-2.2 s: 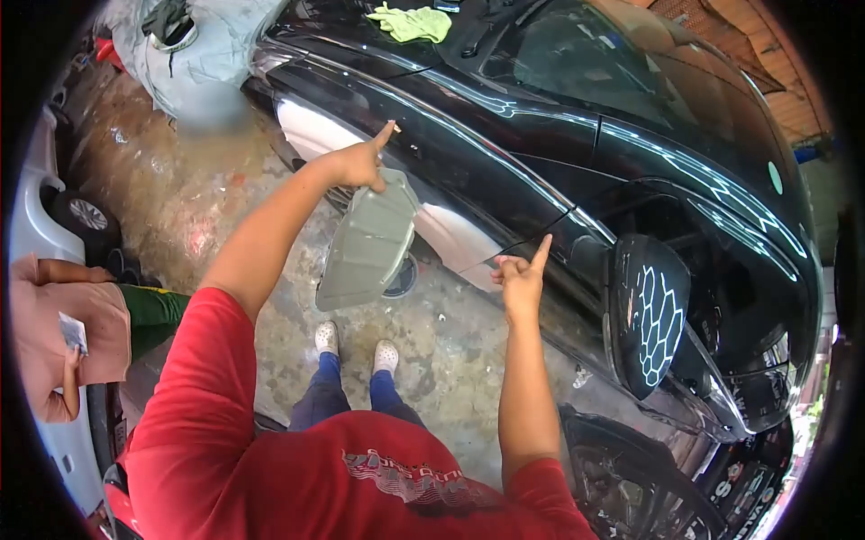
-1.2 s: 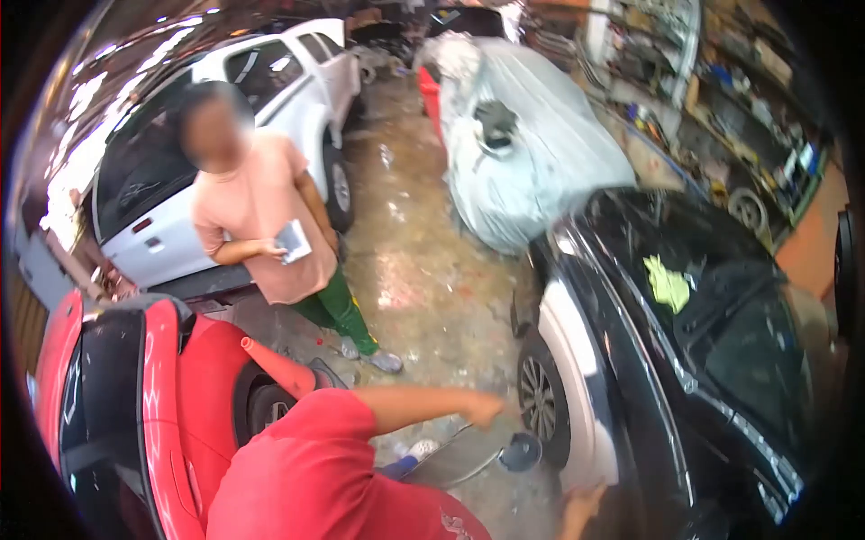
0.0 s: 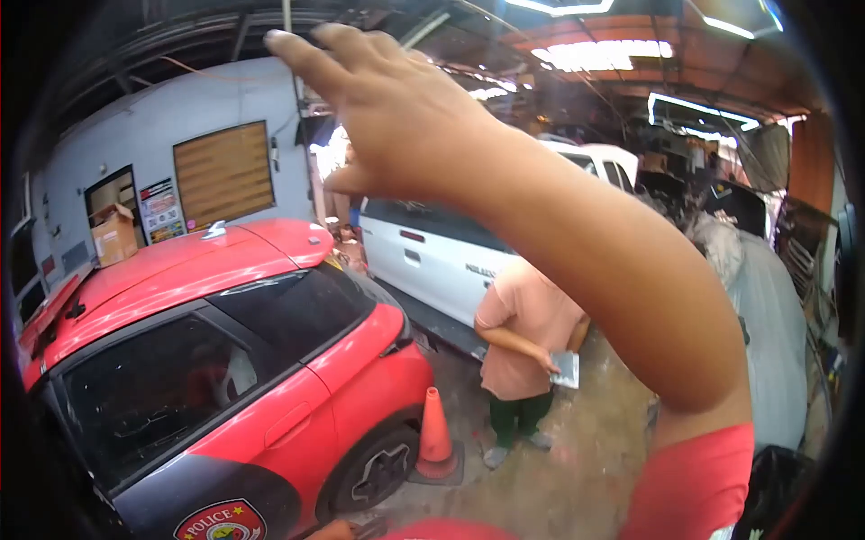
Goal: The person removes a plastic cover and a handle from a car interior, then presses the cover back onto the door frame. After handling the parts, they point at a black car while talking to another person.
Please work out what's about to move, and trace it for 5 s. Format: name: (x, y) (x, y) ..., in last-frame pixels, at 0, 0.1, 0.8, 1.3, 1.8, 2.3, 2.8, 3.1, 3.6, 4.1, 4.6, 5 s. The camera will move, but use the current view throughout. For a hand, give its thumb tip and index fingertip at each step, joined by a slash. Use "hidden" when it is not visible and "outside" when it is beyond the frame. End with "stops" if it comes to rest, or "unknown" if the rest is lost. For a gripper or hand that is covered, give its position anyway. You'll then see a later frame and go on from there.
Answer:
gray ribbed plastic cover: (372, 528) (369, 537) (378, 534) (370, 501) (367, 501) (370, 497) (379, 501) (375, 501) (379, 504) stops
left hand: (357, 539)/(363, 531) outside outside/(361, 533) (361, 494)/(363, 490) (357, 495)/(361, 492) (361, 491)/(363, 489) (369, 492)/(372, 491) stops
right hand: (334, 152)/(290, 38) (362, 145)/(327, 19) (579, 520)/(597, 498) outside outside outside outside outside outside stops

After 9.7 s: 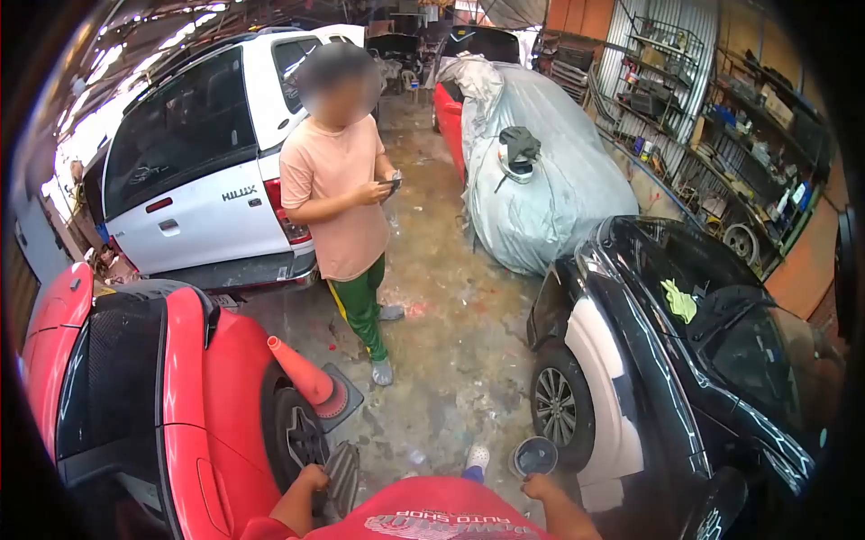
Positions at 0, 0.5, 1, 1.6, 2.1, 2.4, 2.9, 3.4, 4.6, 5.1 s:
gray ribbed plastic cover: (343, 477) (344, 478) (346, 477) (347, 477) (346, 477) (347, 476) (348, 475) (351, 474) (398, 428) (427, 405)
left hand: (328, 480)/(327, 476) (331, 483)/(328, 478) (335, 483)/(331, 479) (335, 482)/(330, 478) (333, 482)/(330, 478) (331, 483)/(329, 477) (336, 482)/(332, 475) (338, 482)/(335, 477) (383, 438)/(384, 434) (411, 410)/(412, 408)
right hand: (519, 489)/(523, 480) (519, 491)/(521, 483) (516, 491)/(521, 483) (518, 491)/(521, 483) (519, 490)/(523, 482) (519, 489)/(523, 482) (520, 489)/(522, 481) (520, 490)/(524, 482) (674, 366)/(703, 355) (689, 374)/(713, 363)

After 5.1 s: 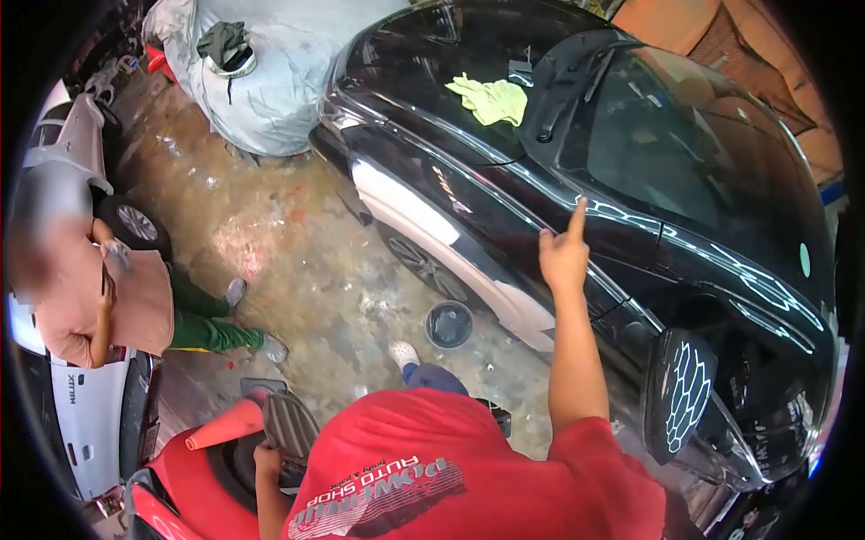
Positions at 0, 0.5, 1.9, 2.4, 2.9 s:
gray ribbed plastic cover: (289, 428) (293, 429) (302, 401) (303, 390) (300, 389)
left hand: (282, 449)/(282, 442) (287, 449)/(285, 441) (288, 422)/(287, 416) (284, 410)/(284, 406) (285, 408)/(284, 407)
right hand: (552, 231)/(590, 198) (549, 154)/(574, 134) (483, 128)/(499, 115) stops

